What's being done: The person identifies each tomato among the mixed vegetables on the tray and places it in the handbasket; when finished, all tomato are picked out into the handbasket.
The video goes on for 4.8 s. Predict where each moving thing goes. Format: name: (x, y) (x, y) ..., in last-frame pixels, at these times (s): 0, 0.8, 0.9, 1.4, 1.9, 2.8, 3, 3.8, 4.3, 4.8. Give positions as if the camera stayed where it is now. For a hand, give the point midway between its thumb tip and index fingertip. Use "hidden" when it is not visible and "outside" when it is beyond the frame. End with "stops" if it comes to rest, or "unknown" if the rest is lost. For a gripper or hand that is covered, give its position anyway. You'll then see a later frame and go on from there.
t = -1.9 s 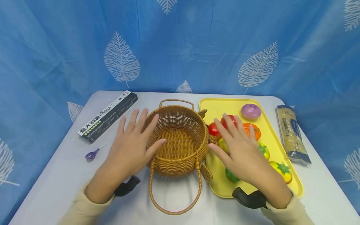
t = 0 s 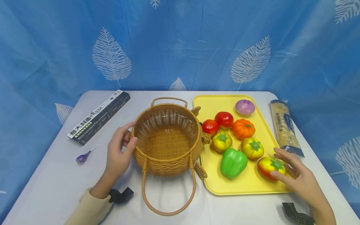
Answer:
red and yellow tomato with green stem: (271, 169) (270, 169) (271, 168) (272, 167) (273, 165) (252, 151) (243, 148) (209, 136) (190, 132) (171, 131)
right hand: (275, 159) (271, 164) (270, 164) (273, 163) (274, 160) (250, 152) (240, 147) (205, 135) (185, 133) (165, 131)

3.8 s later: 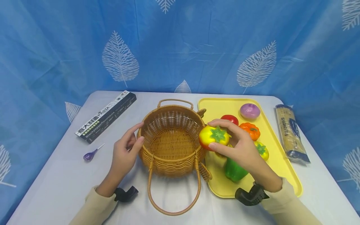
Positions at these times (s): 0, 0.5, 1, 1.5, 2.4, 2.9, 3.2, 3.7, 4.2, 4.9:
red and yellow tomato with green stem: (214, 137) (196, 133) (177, 132) (175, 157) stops
right hand: (211, 136) (191, 134) (172, 131) (168, 136) (196, 137) (242, 132) (261, 130) (276, 137) (268, 143) (259, 149)

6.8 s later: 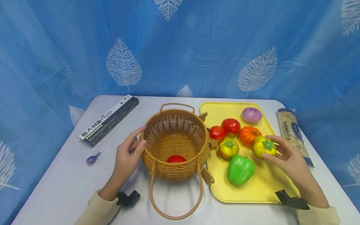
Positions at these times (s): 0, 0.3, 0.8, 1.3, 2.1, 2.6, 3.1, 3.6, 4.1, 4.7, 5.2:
red and yellow tomato with green stem: (263, 148) (260, 144) (256, 142) (249, 138) (229, 137) (220, 138) (211, 137) (201, 136) (186, 134) (178, 136) (194, 147)
right hand: (266, 146) (264, 143) (259, 140) (253, 137) (231, 135) (223, 136) (213, 135) (203, 133) (187, 133) (177, 138) (178, 139)

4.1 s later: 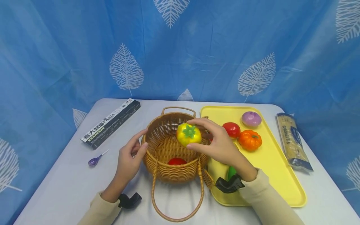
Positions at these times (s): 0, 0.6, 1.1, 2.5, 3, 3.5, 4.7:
red and yellow tomato with green stem: (189, 135) (182, 137) (199, 148) stops
right hand: (189, 135) (178, 140) (179, 141) (228, 129) (238, 134) (235, 144) (230, 149)

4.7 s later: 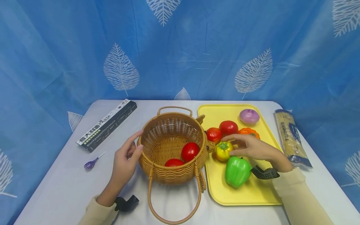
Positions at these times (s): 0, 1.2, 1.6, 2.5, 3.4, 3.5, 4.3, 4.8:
red and yellow tomato with green stem: (224, 151) (226, 145) (227, 141) (225, 138) (212, 139) (209, 140) (199, 139) (182, 137)
right hand: (227, 148) (232, 142) (234, 138) (234, 135) (222, 135) (219, 136) (209, 135) (192, 134)

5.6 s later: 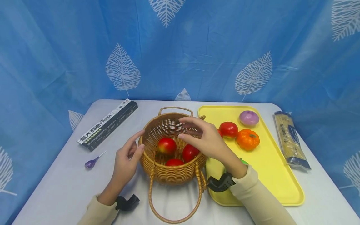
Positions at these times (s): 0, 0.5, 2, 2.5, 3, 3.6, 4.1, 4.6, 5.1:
red tomato: (219, 133) (219, 133) (219, 133) (219, 133) (214, 137) (215, 142) stops
right hand: (180, 129) (201, 119) (220, 130) (218, 132) (216, 135) (214, 143) stops

